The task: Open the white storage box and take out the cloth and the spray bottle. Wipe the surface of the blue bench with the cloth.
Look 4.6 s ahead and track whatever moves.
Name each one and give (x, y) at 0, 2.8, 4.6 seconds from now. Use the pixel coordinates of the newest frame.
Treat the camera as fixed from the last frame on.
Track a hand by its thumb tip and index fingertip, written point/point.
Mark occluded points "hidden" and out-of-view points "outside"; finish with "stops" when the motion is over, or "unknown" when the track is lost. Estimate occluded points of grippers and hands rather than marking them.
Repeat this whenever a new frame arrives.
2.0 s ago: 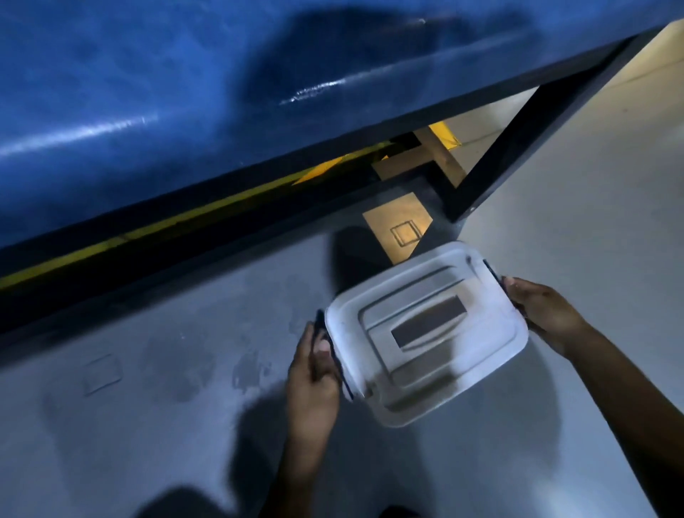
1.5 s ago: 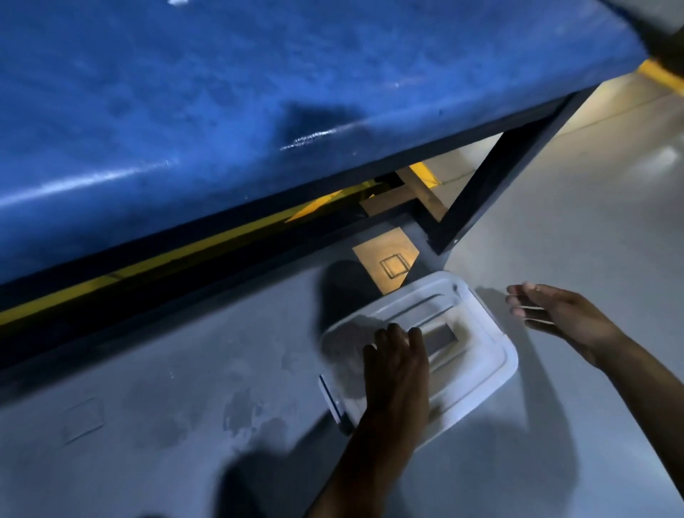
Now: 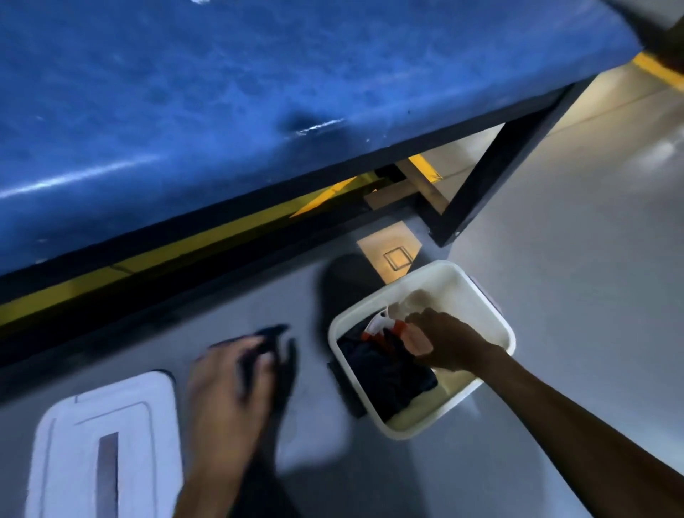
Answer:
pink spray bottle: (406, 335) (234, 367) (234, 367)
blue-purple cloth: (260, 350) (89, 469) (78, 484)
blue-purple cloth: (385, 374) (380, 375) outside
left hand: (268, 353)/(266, 340) (138, 469)/(110, 444) (92, 480)/(93, 465)
right hand: (406, 356)/(400, 317) (358, 332)/(366, 339) (99, 452)/(80, 430)

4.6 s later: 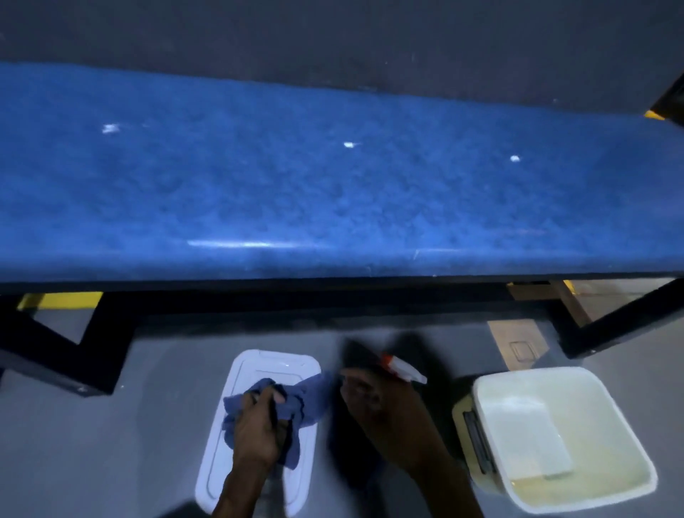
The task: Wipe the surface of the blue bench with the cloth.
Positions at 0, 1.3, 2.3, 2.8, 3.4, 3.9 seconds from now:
blue-purple cloth: (278, 411) (160, 151) (198, 156) (215, 151) (218, 150) (359, 136)
left hand: (290, 413)/(285, 404) (182, 132)/(179, 106) (216, 141)/(224, 114) (234, 136)/(233, 112) (240, 135)/(243, 125) (390, 123)/(387, 104)
right hand: (349, 392)/(339, 373) (250, 187)/(245, 156) (251, 189)/(251, 153) (255, 192)/(255, 156) (265, 184)/(267, 154) (441, 187)/(441, 150)

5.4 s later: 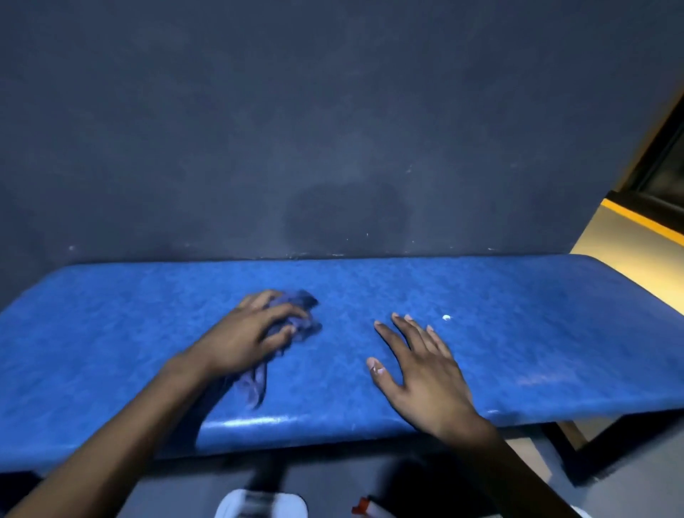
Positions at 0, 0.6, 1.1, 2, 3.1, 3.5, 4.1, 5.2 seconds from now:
blue-purple cloth: (280, 331) (287, 333) (346, 327) (422, 297) (449, 303) (403, 288) (438, 294) (382, 305)
left hand: (296, 329)/(306, 316) (302, 333)/(308, 318) (361, 324)/(369, 309) (435, 302)/(432, 288) (450, 312)/(459, 299) (410, 289)/(411, 276) (443, 301)/(446, 287) (390, 307)/(388, 287)
right hand: (375, 361)/(380, 321) (377, 360)/(381, 320) (471, 347)/(469, 317) (499, 356)/(500, 323) (499, 358)/(501, 328) (501, 357)/(500, 326) (504, 358)/(501, 328) (499, 360)/(500, 332)

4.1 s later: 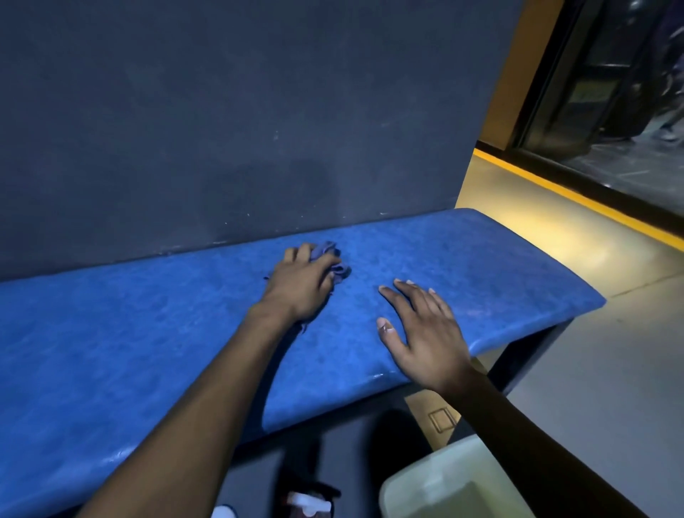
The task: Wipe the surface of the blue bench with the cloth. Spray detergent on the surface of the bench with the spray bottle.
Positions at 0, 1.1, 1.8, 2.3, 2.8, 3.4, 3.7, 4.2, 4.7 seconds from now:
pink spray bottle: (308, 507) (308, 507) (308, 507) (309, 516) outside outside outside outside outside
blue-purple cloth: (323, 267) (262, 289) outside outside stops
left hand: (330, 273)/(335, 258) (272, 290)/(272, 268) outside outside/(295, 485) outside/(231, 502) outside outside outside outside/(7, 448)
right hand: (386, 320)/(386, 290) (383, 324)/(386, 295) (246, 374)/(249, 329) (247, 367)/(250, 324) (241, 372)/(245, 325) outside/(14, 379) outside/(19, 380) outside/(26, 380) (139, 385)/(163, 321)

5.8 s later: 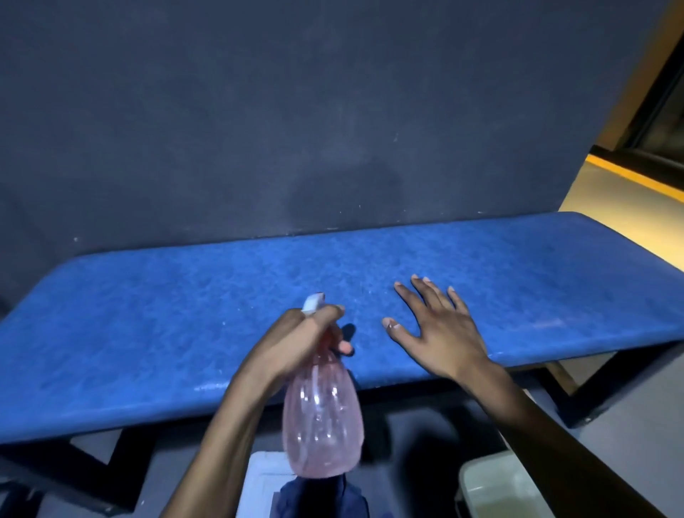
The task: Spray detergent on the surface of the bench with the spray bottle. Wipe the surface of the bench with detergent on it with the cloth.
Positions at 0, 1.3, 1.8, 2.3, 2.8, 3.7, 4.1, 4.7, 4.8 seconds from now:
pink spray bottle: (322, 406) (523, 388) (517, 386) (508, 395) (448, 459) (390, 450) stops
blue-purple cloth: (355, 504) (355, 504) (355, 504) (355, 504) (355, 504) (355, 504) outside (125, 468) (46, 394)
left hand: (342, 309)/(350, 330) (558, 304)/(545, 336) (554, 297)/(534, 336) (542, 303)/(529, 338) (458, 424)/(456, 392) (388, 465)/(364, 431) outside (216, 451)/(158, 400) (129, 385)/(28, 366)
right hand: (390, 320)/(400, 281) (544, 305)/(552, 276) (543, 306)/(551, 276) (539, 305)/(551, 277) (535, 308)/(548, 283) (356, 340)/(354, 302) (355, 338)/(354, 301) (345, 342)/(346, 305) (314, 334)/(318, 299)

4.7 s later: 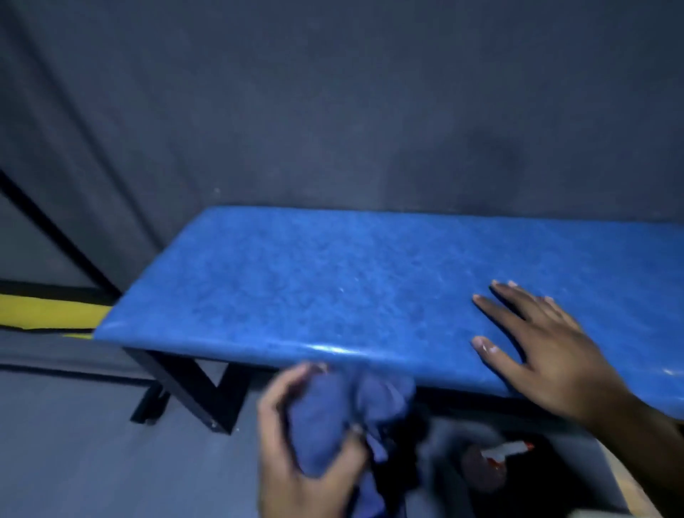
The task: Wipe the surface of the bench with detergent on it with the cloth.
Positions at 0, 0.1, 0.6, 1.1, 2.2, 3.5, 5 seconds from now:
blue-purple cloth: (342, 425) (254, 326) (309, 241) (295, 237) (312, 286) (320, 254) (548, 282)
left hand: (354, 419)/(312, 354) (281, 331)/(215, 295) (322, 247)/(309, 226) (309, 243)/(303, 216) (329, 301)/(317, 278) (335, 269)/(326, 241) (531, 296)/(538, 270)
right hand: (480, 340)/(478, 299) (446, 323)/(447, 286) (357, 318)/(366, 273) (356, 318)/(377, 269) (355, 320)/(376, 267) (358, 321)/(383, 269) (558, 340)/(574, 297)

